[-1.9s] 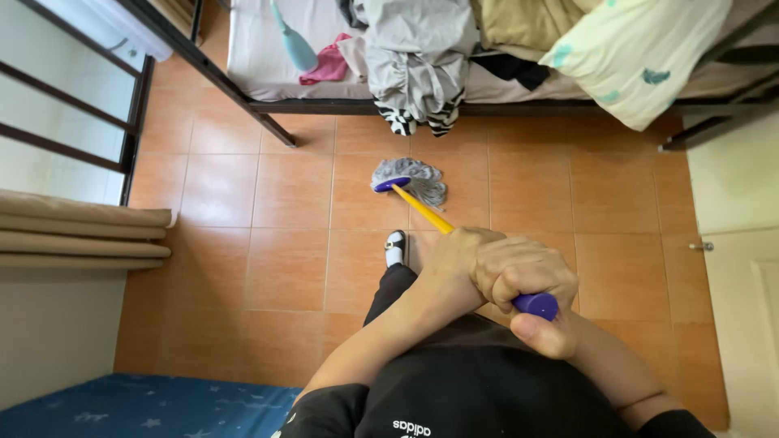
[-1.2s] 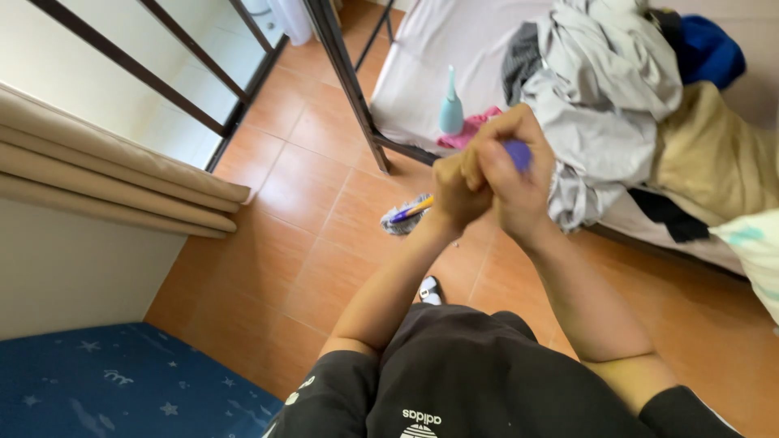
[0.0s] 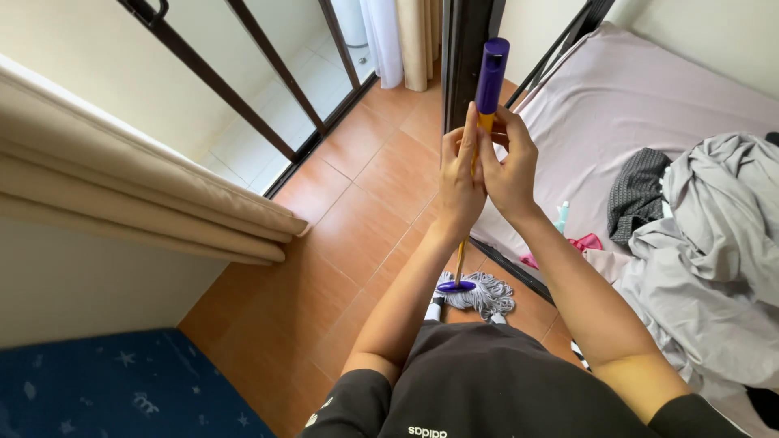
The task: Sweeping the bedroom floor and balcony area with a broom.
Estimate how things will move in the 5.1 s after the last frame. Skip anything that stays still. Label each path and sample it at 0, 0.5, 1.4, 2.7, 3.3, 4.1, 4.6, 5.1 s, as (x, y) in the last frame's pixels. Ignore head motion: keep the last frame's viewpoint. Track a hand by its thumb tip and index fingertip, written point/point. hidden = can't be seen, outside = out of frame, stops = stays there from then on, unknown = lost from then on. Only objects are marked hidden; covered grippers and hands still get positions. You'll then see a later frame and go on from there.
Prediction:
string mop with yellow and purple handle: (475, 183) (470, 179) (470, 185) (432, 199) (435, 217) (462, 188) (462, 184) (453, 193)
left hand: (481, 149)/(469, 111) (478, 157)/(455, 107) (474, 163)/(452, 112) (302, 173)/(284, 155) (380, 157)/(398, 133) (447, 125)/(456, 115) (450, 131)/(454, 118) (440, 146)/(443, 120)
right hand: (482, 127)/(488, 105) (470, 130)/(475, 110) (475, 134)/(501, 97) (381, 173)/(386, 141) (397, 189)/(406, 180) (433, 196)/(436, 187) (429, 196)/(435, 192) (423, 176)/(453, 160)

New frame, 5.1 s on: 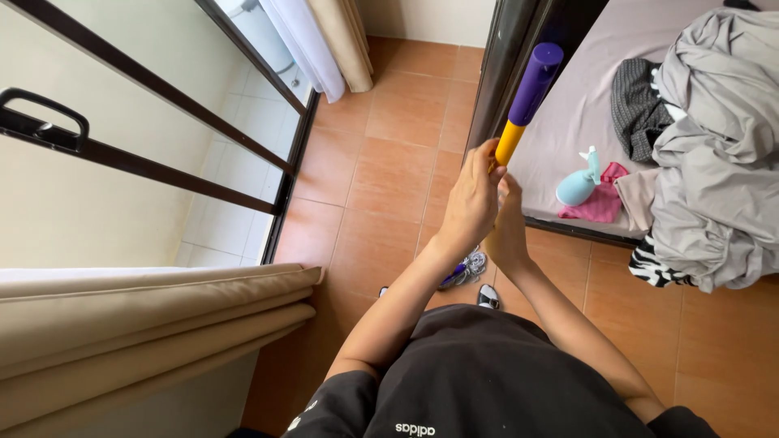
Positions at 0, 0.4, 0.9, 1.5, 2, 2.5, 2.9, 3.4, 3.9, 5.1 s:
string mop with yellow and purple handle: (489, 195) (416, 240) stops
left hand: (501, 170)/(497, 143) (410, 196)/(395, 171) (189, 219)/(169, 206) outside outside outside outside outside outside outside
right hand: (477, 201)/(501, 172) (429, 223)/(432, 216) (192, 234)/(175, 215) (10, 150)/outside outside outside outside outside outside outside

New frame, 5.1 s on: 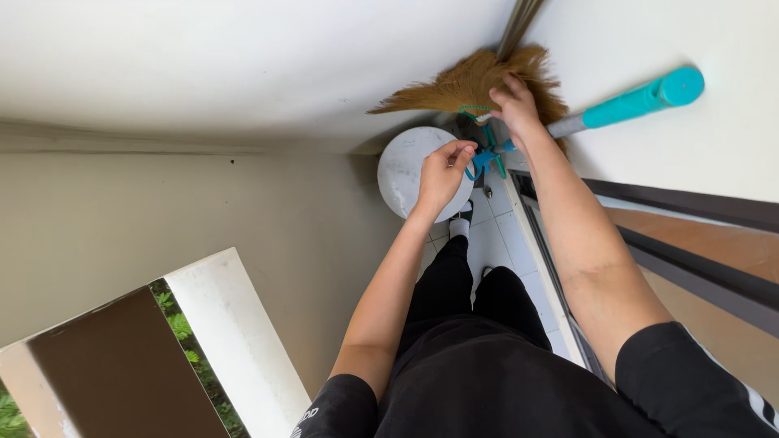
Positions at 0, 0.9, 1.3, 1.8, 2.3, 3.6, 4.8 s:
straw broom with green handle: (484, 116) (460, 147) (439, 140) (404, 101) (346, 97) (443, 200) outside
sponge mop with teal grip and grey pole: (554, 130) (554, 130) (554, 130) (558, 173) (527, 123) (511, 149) (511, 149)
left hand: (472, 149)/(476, 146) (505, 150)/(510, 139) (449, 132)/(436, 125) (427, 102)/(418, 97) (365, 120)/(351, 110) (461, 290)/(435, 238) outside
right hand: (492, 90)/(502, 74) (501, 170)/(487, 167) (513, 192)/(499, 177) (556, 176)/(575, 164) (516, 123)/(555, 109) (516, 314)/(544, 272) outside

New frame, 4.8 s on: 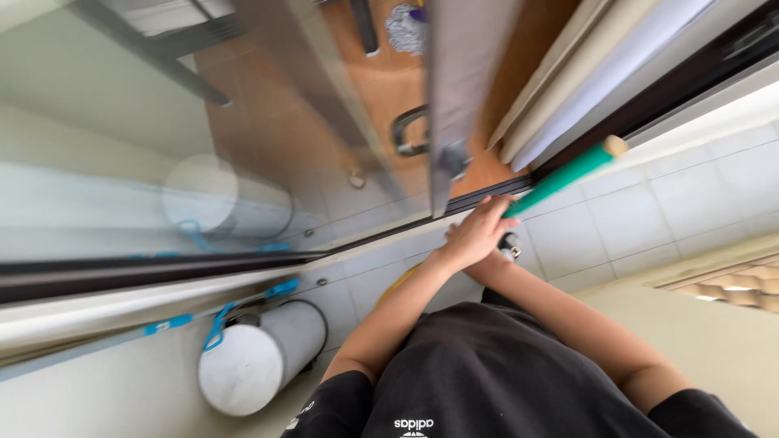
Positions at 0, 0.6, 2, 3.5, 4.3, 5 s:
straw broom with green handle: (487, 225) (589, 62) outside outside outside outside
left hand: (518, 221)/(516, 203) (626, 41)/(632, 12) outside outside outside outside
right hand: (440, 275)/(428, 256) (664, 12)/(627, 20) outside outside outside outside

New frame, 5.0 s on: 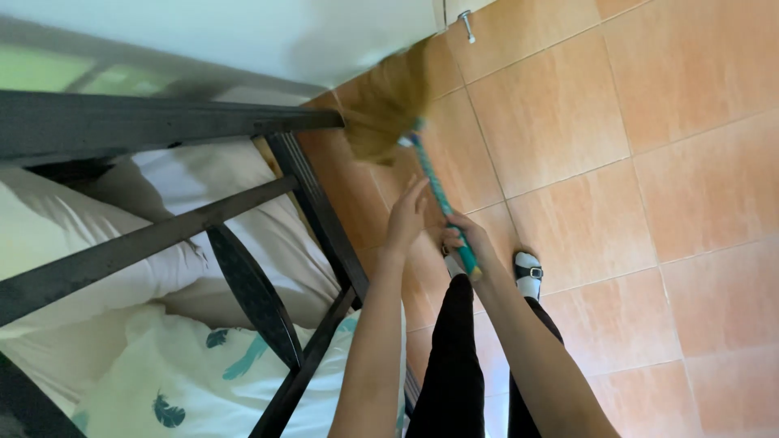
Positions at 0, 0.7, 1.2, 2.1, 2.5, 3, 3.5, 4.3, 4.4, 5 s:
straw broom with green handle: (424, 161) (455, 154) (671, 154) outside outside outside outside outside outside (732, 340)
left hand: (423, 197)/(425, 177) (495, 215)/(474, 201) (614, 243)/(608, 218) outside outside outside outside outside/(767, 259) outside (678, 364)/(668, 341)
right hand: (451, 213)/(449, 214) (467, 231)/(464, 226) (602, 269)/(609, 241) outside outside outside outside (775, 264)/(758, 259) outside (657, 348)/(663, 339)

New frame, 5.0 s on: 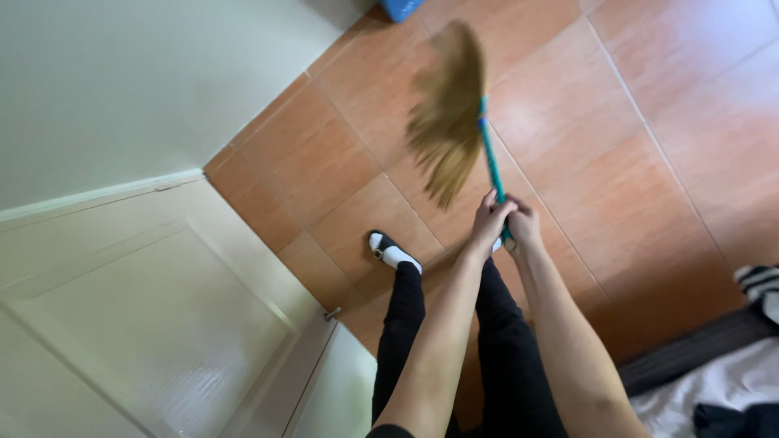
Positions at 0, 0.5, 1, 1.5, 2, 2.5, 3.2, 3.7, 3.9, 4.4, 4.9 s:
straw broom with green handle: (486, 136) (428, 161) (605, 121) (463, 147) (622, 52) (572, 18) outside outside outside outside outside
left hand: (512, 203)/(501, 188) (485, 271)/(462, 243) (616, 201)/(602, 189) (505, 275)/(479, 249) (624, 136)/(613, 121) (586, 171)/(560, 141) outside outside/(763, 50) outside outside outside
right hand: (506, 209)/(498, 197) (466, 271)/(465, 249) (604, 204)/(600, 193) (482, 275)/(483, 255) (609, 140)/(606, 131) (556, 169)/(562, 148) outside (767, 76)/(745, 70) outside outside outside

